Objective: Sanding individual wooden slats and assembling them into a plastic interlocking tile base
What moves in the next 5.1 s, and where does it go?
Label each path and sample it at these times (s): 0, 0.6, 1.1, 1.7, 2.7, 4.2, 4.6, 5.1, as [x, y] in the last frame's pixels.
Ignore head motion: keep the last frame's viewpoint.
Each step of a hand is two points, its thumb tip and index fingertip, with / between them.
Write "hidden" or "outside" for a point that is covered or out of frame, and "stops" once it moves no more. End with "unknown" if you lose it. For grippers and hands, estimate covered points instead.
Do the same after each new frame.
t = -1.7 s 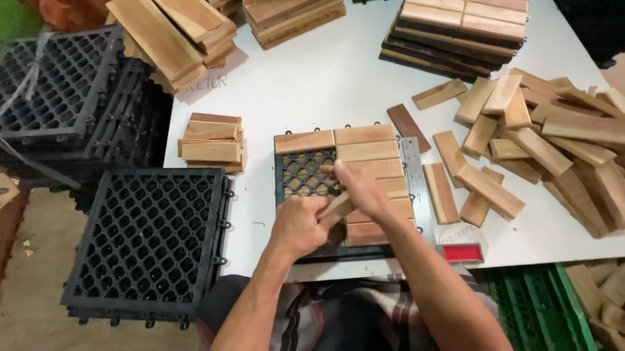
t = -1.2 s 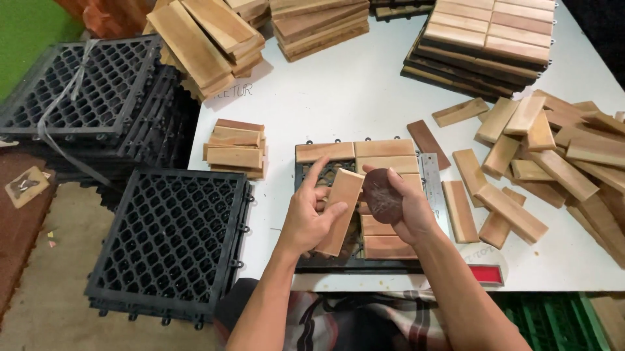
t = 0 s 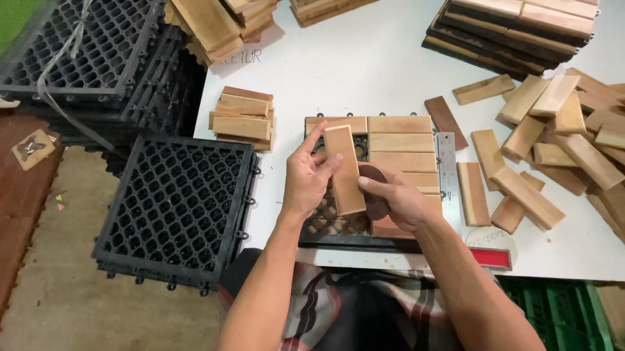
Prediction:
reddish-tan wooden slat: [344, 170] [345, 165] [337, 170] [340, 139] [359, 161] [352, 189] [346, 162] [346, 157]
round sanding disc: [372, 189] [374, 175] [370, 176] [330, 183] stops
left hand: [340, 156]/[325, 120] [353, 164]/[334, 143] [345, 167]/[327, 145] [314, 138]/[299, 126] [329, 145]/[322, 165] [355, 177]/[349, 141] [337, 150]/[324, 122] [344, 166]/[321, 124]
right hand: [355, 179]/[348, 170] [393, 153]/[366, 149] [385, 149]/[367, 148] [373, 160]/[374, 145] [400, 145]/[395, 176] [358, 176]/[360, 171] [346, 218]/[346, 201] [354, 186]/[356, 178]

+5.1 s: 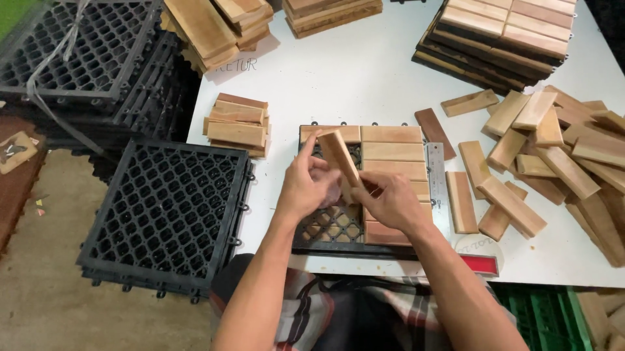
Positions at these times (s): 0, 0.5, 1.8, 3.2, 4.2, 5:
reddish-tan wooden slat: [342, 166] [334, 167] [336, 146] stops
pale wooden slat: [568, 174] [568, 174] [568, 174] [568, 174] [546, 161] [367, 159]
left hand: [340, 174]/[317, 133] [305, 162]/[304, 158] [342, 158]/[327, 132] [502, 209]/[509, 170] [528, 161]/[520, 154] [355, 153]/[351, 146]
right hand: [349, 194]/[350, 187] [358, 194]/[364, 163] [359, 154]/[379, 134] [546, 196]/[573, 181] [564, 185]/[584, 160] [416, 166]/[400, 161]

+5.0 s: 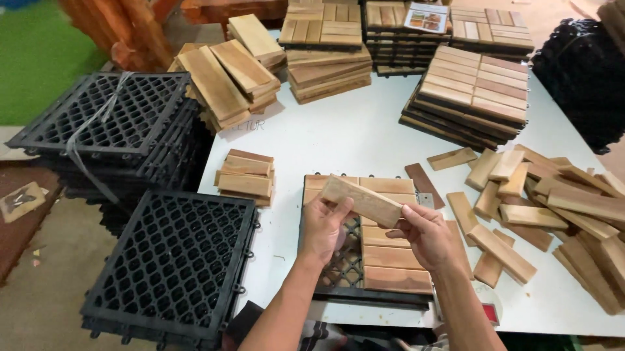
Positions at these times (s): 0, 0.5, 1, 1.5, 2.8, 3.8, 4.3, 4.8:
round sanding disc: [338, 237] [338, 237] [332, 231] [356, 201] [351, 213] [363, 215] [375, 209] [381, 215]
pale wooden slat: [362, 202] [340, 205] [315, 215] [327, 210] [335, 222] [357, 225] [368, 227] [361, 223]
left hand: [352, 196]/[348, 190] [283, 186]/[324, 175] [321, 203]/[325, 197] [334, 217]/[331, 224] [342, 222]/[333, 232] [344, 225]/[344, 236] [356, 232]/[358, 239] [348, 233]/[351, 234]
right hand: [407, 209]/[392, 204] [376, 212]/[368, 221] [330, 250]/[340, 218] [364, 221]/[347, 193] [347, 228]/[339, 193] [357, 212]/[354, 194] [387, 193]/[366, 190] [380, 205]/[368, 189]

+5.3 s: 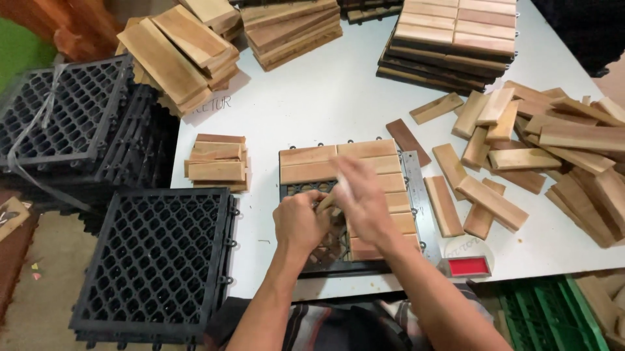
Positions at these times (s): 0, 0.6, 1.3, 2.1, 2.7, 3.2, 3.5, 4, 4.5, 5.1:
round sanding disc: [345, 187] [352, 188] [359, 190] hidden hidden [354, 201] [351, 181] [339, 157] [322, 195] [326, 193]
pale wooden slat: [326, 204] [337, 208] [318, 209] [319, 195] [321, 199] [310, 185] [309, 181] [330, 196] [307, 186] [311, 190]
left hand: [327, 207]/[328, 203] [338, 214]/[334, 217] [330, 203]/[324, 178] [313, 179]/[303, 149] [317, 189]/[307, 154] [306, 170]/[306, 166] [303, 162]/[310, 164] [331, 177]/[333, 183] [307, 169]/[311, 178] [315, 171]/[320, 174]
right hand: [334, 188]/[331, 160] [349, 161]/[343, 154] [354, 159]/[350, 169] [327, 233]/[319, 218] [328, 222]/[323, 221] [345, 211]/[361, 187] [343, 178]/[349, 173] [341, 160]/[339, 135] [319, 197]/[315, 166] [324, 191]/[319, 160]

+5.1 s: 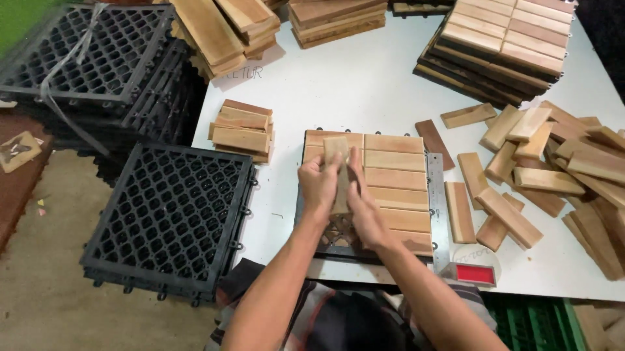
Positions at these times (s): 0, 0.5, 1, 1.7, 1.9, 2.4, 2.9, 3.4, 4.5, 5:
round sanding disc: [353, 180] [376, 155] [361, 179] [385, 160] [359, 195] [371, 159] [368, 158] [390, 161] [379, 189] hidden
pale wooden slat: [337, 175] [357, 195] [346, 187] [369, 212] [341, 181] [360, 211] [356, 207] [370, 217] [340, 167] [364, 189]
left hand: [345, 157]/[347, 162] [362, 175]/[365, 178] [355, 162]/[358, 167] [372, 194]/[373, 196] [343, 160]/[341, 165] [362, 189]/[364, 194] [358, 187]/[360, 194] [378, 197]/[375, 202] [338, 144]/[341, 149] [367, 175]/[367, 177]
right hand: [352, 178]/[351, 147] [379, 155]/[382, 127] [357, 182]/[362, 150] [388, 162]/[385, 136] [353, 201]/[344, 165] [375, 149]/[366, 137] [372, 147]/[360, 137] [404, 153]/[393, 133] [351, 207]/[343, 180] [359, 183]/[364, 198]

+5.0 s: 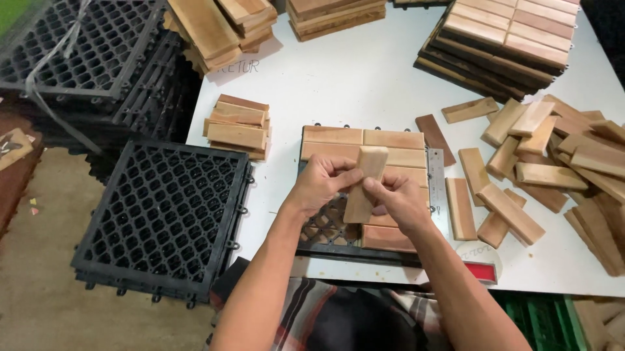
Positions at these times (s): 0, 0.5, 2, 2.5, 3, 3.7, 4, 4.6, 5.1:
round sanding disc: hidden hidden [324, 185] [327, 189] [359, 173] [363, 183] [371, 183] hidden hidden
pale wooden slat: [365, 184] [336, 161] [311, 158] [301, 148] [324, 149] [342, 152] [328, 152] [330, 158] [319, 156]
left hand: [369, 170]/[369, 172] [324, 144]/[327, 147] [306, 152]/[320, 152] [312, 149]/[314, 144] [341, 158]/[334, 149] [358, 169]/[354, 168] [340, 159]/[337, 156] [345, 167]/[339, 163] [333, 160]/[328, 155]
right hand: [360, 178]/[365, 194] [356, 209]/[352, 186] [334, 203]/[324, 176] [313, 206]/[321, 179] [360, 173]/[348, 179] [359, 178]/[369, 150] [383, 167]/[379, 155] [362, 190]/[358, 157] [353, 189]/[346, 162]

